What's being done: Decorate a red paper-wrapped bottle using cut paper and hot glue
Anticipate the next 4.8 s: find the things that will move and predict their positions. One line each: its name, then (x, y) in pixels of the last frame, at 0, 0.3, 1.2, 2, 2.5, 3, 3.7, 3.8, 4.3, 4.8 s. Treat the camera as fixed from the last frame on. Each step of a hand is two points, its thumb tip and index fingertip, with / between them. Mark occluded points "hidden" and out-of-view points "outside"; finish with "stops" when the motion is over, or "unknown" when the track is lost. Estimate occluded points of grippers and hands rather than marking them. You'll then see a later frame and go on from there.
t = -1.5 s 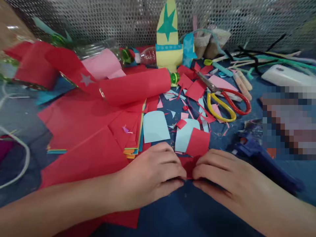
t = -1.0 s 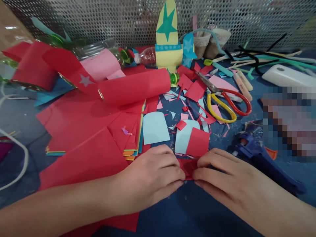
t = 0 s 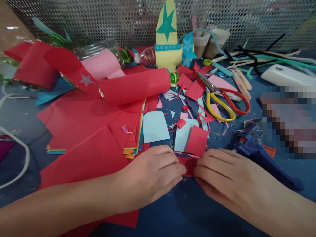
left hand: (185, 176)/(186, 177) (184, 176)/(184, 179) (181, 174)/(179, 179) (185, 174)/(184, 175) (182, 172)/(183, 175) (182, 174)/(185, 173) (188, 176)/(187, 178) (187, 174)/(185, 178) (183, 172)/(181, 176) (182, 175)/(184, 175)
right hand: (198, 173)/(192, 177) (197, 170)/(192, 176) (198, 169)/(196, 179) (201, 170)/(194, 171) (205, 166)/(197, 171) (208, 167)/(198, 173) (201, 167)/(198, 176) (201, 165)/(198, 176) (202, 165)/(197, 175) (200, 164)/(198, 173)

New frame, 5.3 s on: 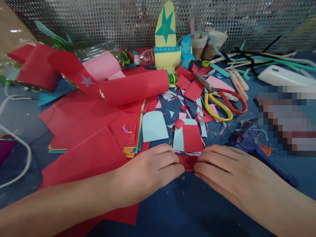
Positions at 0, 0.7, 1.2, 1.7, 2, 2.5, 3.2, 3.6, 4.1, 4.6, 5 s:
left hand: (182, 172)/(183, 176) (180, 171)/(184, 170) (181, 170)/(184, 170) (179, 165)/(182, 169) (180, 170)/(182, 169) (181, 170)/(183, 168) (181, 170)/(183, 169) (180, 169)/(182, 170) (181, 169)/(184, 169) (180, 168)/(184, 166) (180, 165)/(184, 164)
right hand: (205, 167)/(195, 173) (203, 166)/(194, 170) (205, 166)/(195, 173) (201, 164)/(195, 168) (205, 165)/(196, 170) (205, 166)/(195, 171) (205, 165)/(194, 168) (203, 165)/(195, 170) (208, 165)/(194, 167) stops

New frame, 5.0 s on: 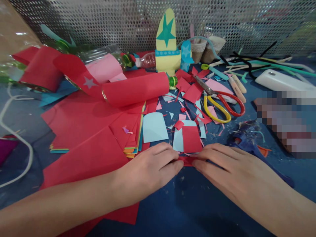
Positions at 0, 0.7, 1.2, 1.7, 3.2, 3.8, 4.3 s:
small red paper strip: (188, 161) (188, 161) (187, 160) (187, 160) (187, 157) (198, 140) (206, 149)
left hand: (179, 165)/(184, 164) (180, 166)/(183, 165) (177, 164)/(182, 163) (179, 166)/(183, 165) (178, 162)/(176, 163) (194, 159)/(189, 152) (198, 169)/(197, 159)
right hand: (208, 163)/(195, 167) (208, 164)/(195, 167) (206, 162)/(194, 165) (206, 160)/(194, 163) (196, 161)/(191, 165) (205, 148)/(197, 133) (203, 166)/(202, 161)

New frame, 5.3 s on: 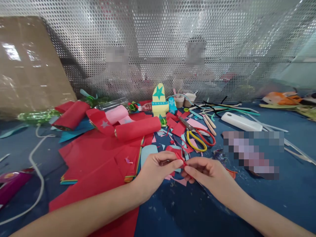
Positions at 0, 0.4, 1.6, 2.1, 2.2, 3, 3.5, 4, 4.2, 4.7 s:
small red paper strip: (180, 159) (181, 160) (182, 163) (181, 166) stops
blue hot glue gun: (221, 160) (221, 160) (249, 180) (235, 186) (235, 186) (231, 184) (230, 188) (230, 183) (232, 187) (228, 186)
left hand: (185, 162)/(182, 169) (184, 161)/(182, 166) (183, 162)/(181, 158) (183, 165)/(182, 156) (183, 165)/(183, 157) (183, 165)/(183, 158) (183, 165)/(183, 157) (183, 165)/(183, 157) (182, 164)/(182, 156) (183, 165)/(184, 153)
right hand: (182, 168)/(181, 169) (182, 169)/(180, 170) (247, 190)/(228, 176) (224, 209)/(221, 194) (222, 209)/(217, 189) (224, 205)/(217, 190) (226, 210)/(223, 204) (230, 210)/(225, 200) (233, 214)/(226, 204) (222, 198)/(219, 201)

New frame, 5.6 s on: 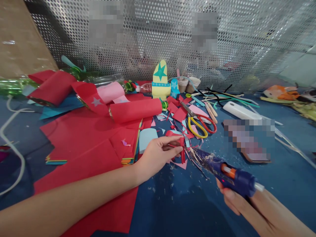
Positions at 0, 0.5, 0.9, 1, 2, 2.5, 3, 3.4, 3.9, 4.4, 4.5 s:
small red paper strip: (183, 150) (183, 151) (182, 150) (182, 149) (182, 149) (182, 149) (181, 148) (181, 149) (181, 149) (180, 144) (181, 144)
blue hot glue gun: (229, 176) (226, 170) (228, 179) (227, 179) hidden hidden hidden (227, 185) (226, 187) (240, 168) (221, 159)
left hand: (183, 149)/(183, 138) (183, 150)/(184, 139) (182, 149)/(183, 138) (183, 149)/(183, 138) (181, 148)/(181, 138) (182, 147)/(181, 138) (182, 147)/(181, 137) (182, 147)/(181, 137) (182, 147)/(181, 137) (182, 140)/(179, 135) (183, 140)/(180, 137)
right hand: (224, 191)/(217, 191) (221, 175)/(216, 186) (224, 201)/(215, 193) (223, 196)/(215, 192) unknown

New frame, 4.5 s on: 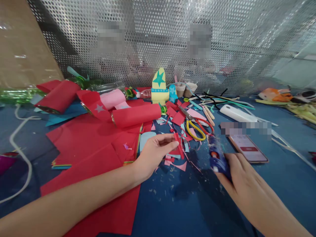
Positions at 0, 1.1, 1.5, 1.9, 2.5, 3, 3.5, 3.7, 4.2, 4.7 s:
small red paper strip: (180, 146) (178, 144) (179, 142) (181, 143) (185, 145) (190, 149) (192, 152) (192, 150) (192, 151) (192, 144)
left hand: (182, 143)/(179, 140) (181, 142)/(176, 143) (181, 142)/(178, 141) (183, 142)/(177, 140) (183, 147)/(183, 145) (185, 150)/(192, 151) (185, 156)/(198, 158) (184, 153)/(194, 152) (186, 154)/(193, 155) (179, 145)/(188, 147)
right hand: (221, 170)/(220, 160) (208, 160)/(211, 158) (184, 153)/(182, 146) (188, 151)/(189, 149) (198, 146)/(194, 146) (196, 151)/(193, 149) (201, 156)/(195, 156) (203, 152)/(198, 153) (200, 152)/(195, 153) (200, 147)/(199, 147)

